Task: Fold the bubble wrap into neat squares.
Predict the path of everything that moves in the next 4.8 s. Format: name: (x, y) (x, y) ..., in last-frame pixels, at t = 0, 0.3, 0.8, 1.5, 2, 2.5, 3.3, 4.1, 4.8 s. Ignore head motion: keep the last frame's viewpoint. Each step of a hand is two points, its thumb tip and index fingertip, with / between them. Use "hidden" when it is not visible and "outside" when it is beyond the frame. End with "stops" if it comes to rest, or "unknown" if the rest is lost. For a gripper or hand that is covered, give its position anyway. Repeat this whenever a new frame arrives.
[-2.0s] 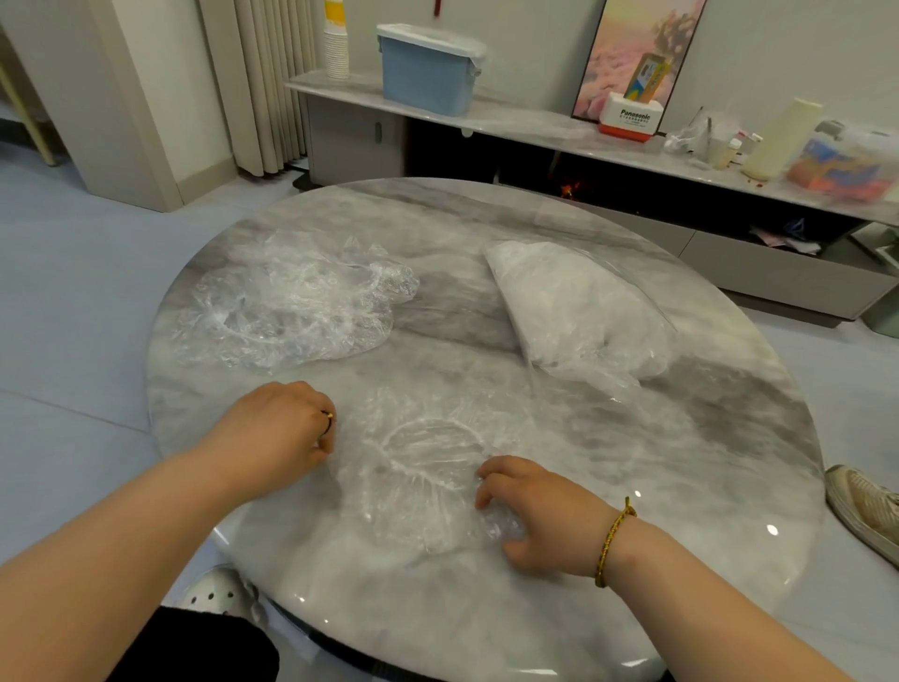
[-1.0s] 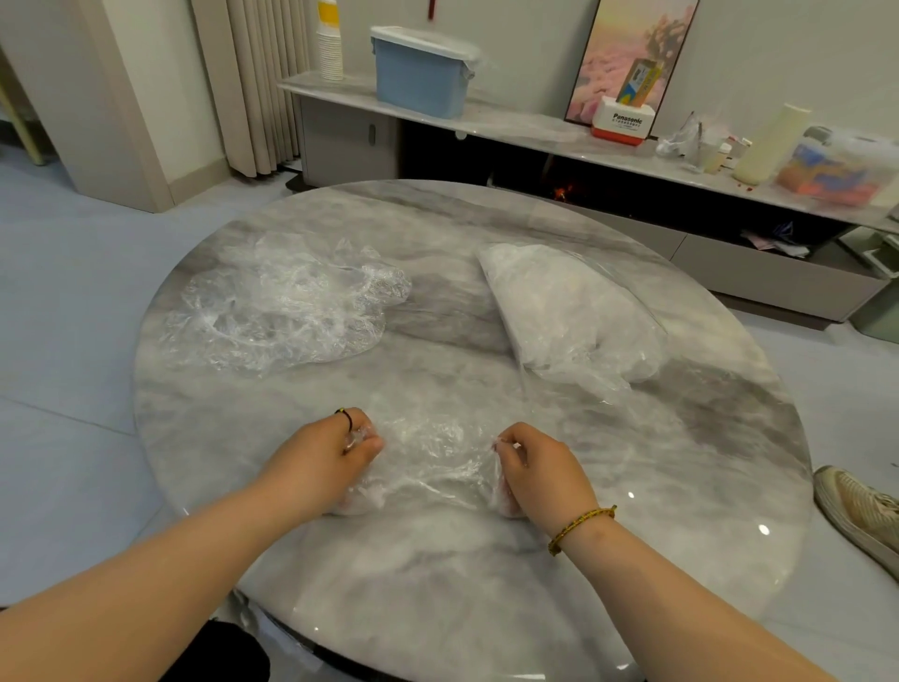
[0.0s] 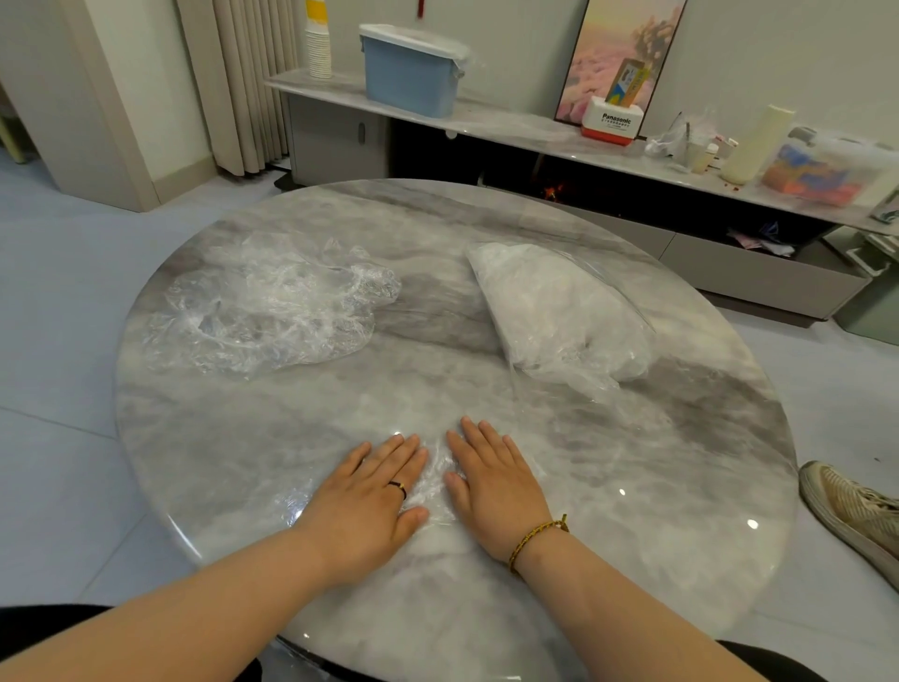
clear elastic plastic cover: (428, 485) (404, 511) (409, 479) (423, 465) (421, 481) (412, 461) (447, 414) (648, 386) (575, 349)
left hand: (416, 538)/(432, 429) (416, 457)/(420, 457) (390, 433)/(404, 443) (411, 470)/(404, 390) (418, 450)/(412, 451) (416, 487)/(418, 408) (438, 418)/(423, 421) (541, 394)/(531, 366) (483, 400)/(506, 349)
right hand: (454, 473)/(440, 411) (436, 486)/(429, 466) (398, 529)/(392, 534) (468, 418)/(491, 386) (434, 471)/(419, 410) (416, 454)/(413, 407) (449, 429)/(451, 425) (648, 396)/(657, 391) (594, 347)/(574, 356)

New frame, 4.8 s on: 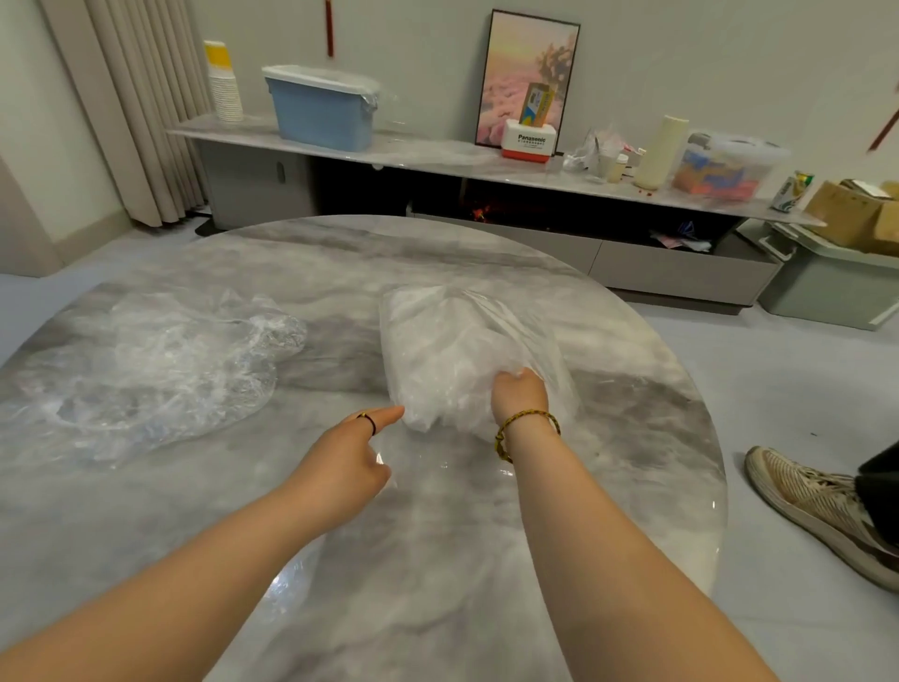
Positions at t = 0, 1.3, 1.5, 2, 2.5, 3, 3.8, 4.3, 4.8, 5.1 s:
clear elastic plastic cover: hidden hidden hidden (98, 399) (127, 421) (238, 571) (255, 607) (247, 566) (241, 544) (241, 545)
clear bag of folded plastic covers: (464, 357) (448, 336) stops
left hand: (383, 452)/(406, 392) (398, 437)/(398, 390) (361, 433)/(347, 365) (133, 487)/(113, 427) (115, 507)/(61, 411) outside/(232, 564) (191, 649)/(238, 593) (221, 616)/(221, 647) (185, 560)/(195, 572) (186, 544)/(195, 552)
right hand: (504, 375)/(484, 387) (497, 339)/(505, 316) (478, 360)/(467, 348) (214, 424)/(198, 395) (191, 393)/(202, 406) (308, 604)/(309, 591) (331, 570)/(303, 560) (373, 564)/(302, 521) (316, 590)/(326, 588) (305, 562)/(311, 570)

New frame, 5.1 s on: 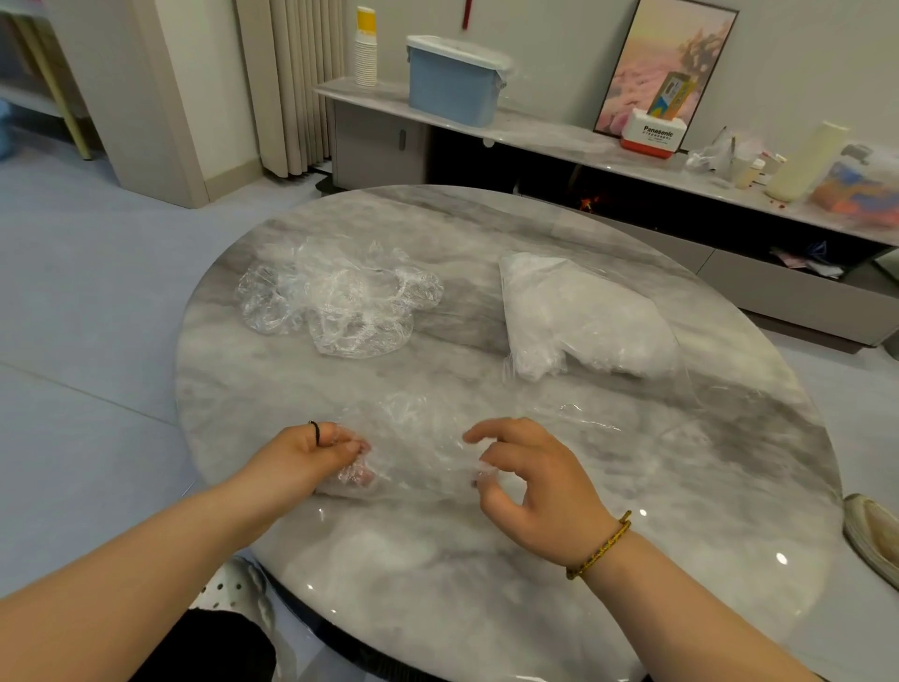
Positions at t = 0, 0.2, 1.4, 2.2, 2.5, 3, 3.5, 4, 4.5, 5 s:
clear elastic plastic cover: (410, 450) (407, 455) (415, 481) (391, 489) (407, 485) (420, 464) (426, 473) (437, 459) (417, 478) (421, 477)
left hand: (361, 441)/(372, 447) (358, 428)/(367, 433) (406, 471)/(394, 454) (385, 448)/(366, 457) (374, 542)/(362, 478) (359, 481)/(400, 480) (414, 479)/(395, 464) (398, 468)/(420, 410) (402, 503)/(393, 491) (410, 496)/(396, 480)
right hand: (474, 472)/(469, 482) (461, 484)/(478, 507) (422, 483)/(433, 452) (432, 519)/(441, 525) (447, 512)/(433, 484) (416, 521)/(404, 510) (449, 431)/(457, 457) (460, 448)/(475, 390) (411, 494)/(408, 488) (415, 483)/(415, 431)

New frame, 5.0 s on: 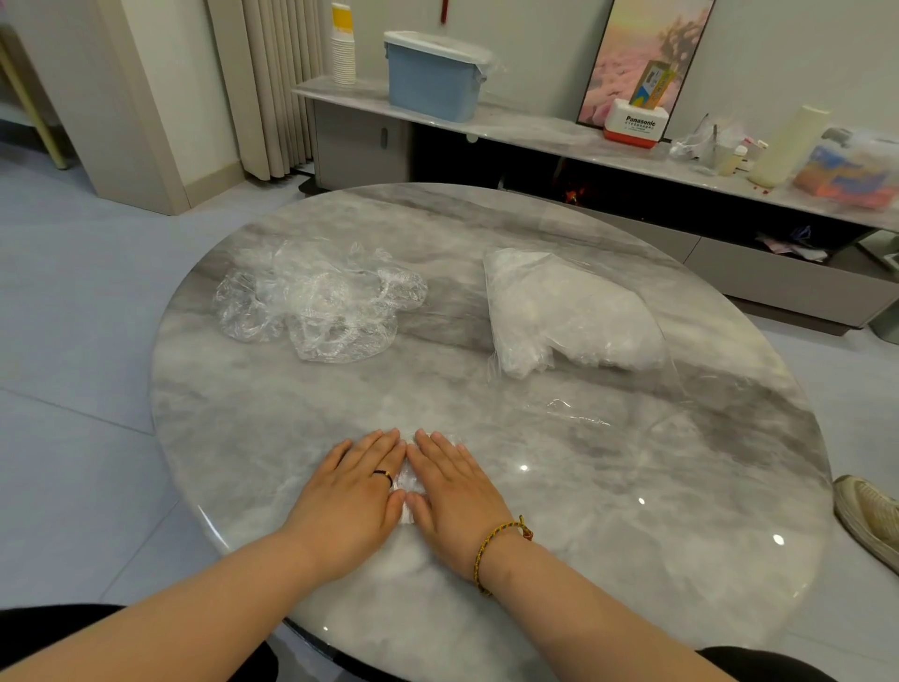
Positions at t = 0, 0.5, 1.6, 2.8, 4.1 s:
clear elastic plastic cover: (409, 481) (435, 453) (552, 313) hidden hidden
clear bag of folded plastic covers: (567, 314) (567, 314) (566, 309) (527, 294) (527, 296)
left hand: (397, 502)/(384, 485) (427, 457)/(405, 446) (511, 387)/(498, 350) (515, 406)/(531, 386) (321, 391)/(267, 318)
right hand: (400, 489)/(401, 435) (439, 440)/(466, 403) (557, 314)/(540, 317) (529, 304)/(539, 262) (368, 304)/(376, 319)

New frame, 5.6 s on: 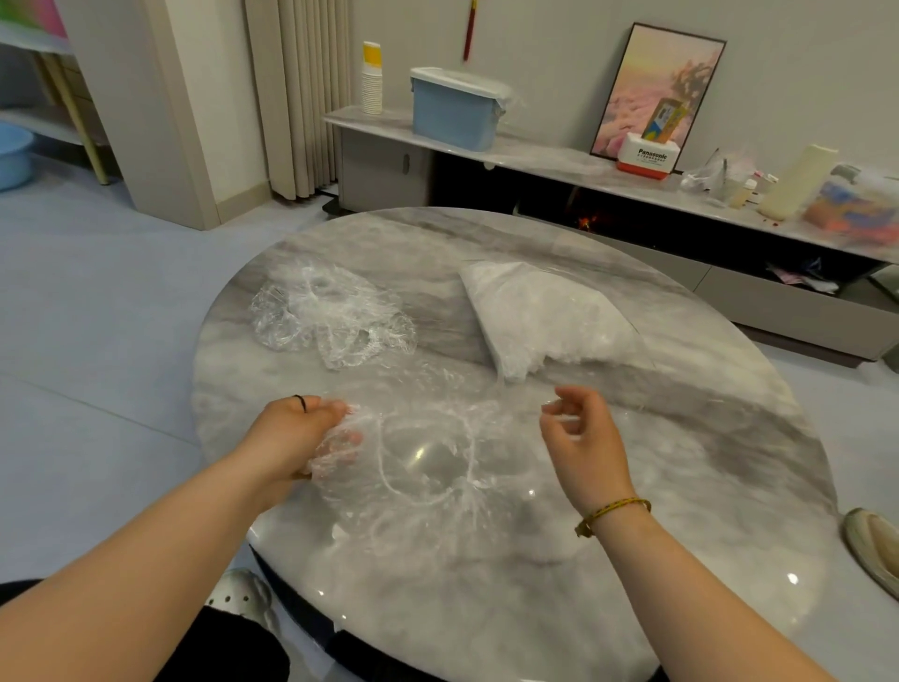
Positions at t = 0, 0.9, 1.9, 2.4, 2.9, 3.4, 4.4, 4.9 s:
clear elastic plastic cover: (421, 464) (419, 481) (430, 495) (426, 485) (432, 507) (433, 547) (474, 503) (472, 493)
left hand: (350, 399)/(358, 410) (410, 538)/(408, 502) (424, 464)/(397, 500) (414, 473)/(428, 410) (411, 449)/(414, 421) (396, 449)/(408, 453) (430, 489)/(438, 502) (451, 483)/(445, 437)
right hand: (538, 412)/(541, 393) (494, 477)/(492, 489) (447, 462)/(446, 494) (432, 479)/(432, 512) (472, 475)/(487, 446) (496, 456)/(485, 432) (502, 487)/(507, 503) (522, 464)/(520, 472)

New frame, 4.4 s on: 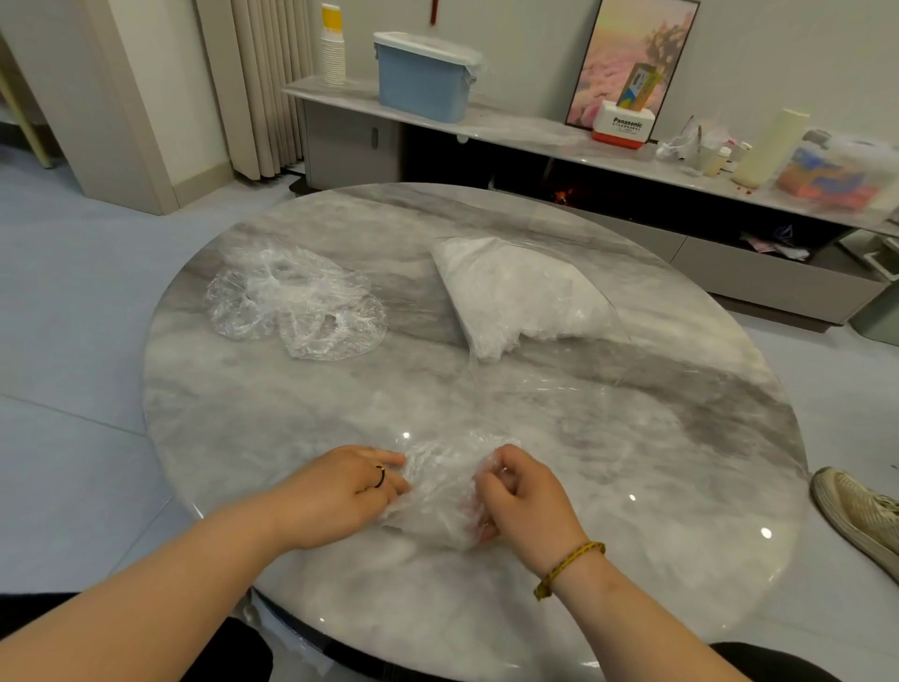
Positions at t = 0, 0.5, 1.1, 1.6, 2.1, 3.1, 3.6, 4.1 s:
clear elastic plastic cover: (447, 489) (445, 479) (454, 476) (449, 471) (445, 476) (575, 357) (594, 293) hidden
clear bag of folded plastic covers: (515, 294) (515, 294) (515, 294) (515, 294) (515, 294) (515, 294) (517, 289) (496, 283)
left hand: (400, 477)/(411, 489) (423, 469)/(415, 423) (449, 451)/(430, 487) unknown
right hand: (475, 472)/(479, 488) (497, 446)/(494, 454) (456, 441)/(460, 406) (455, 446)/(455, 406) (487, 426)/(499, 401) (590, 355)/(599, 352) (588, 292)/(583, 296) (564, 293)/(556, 283)

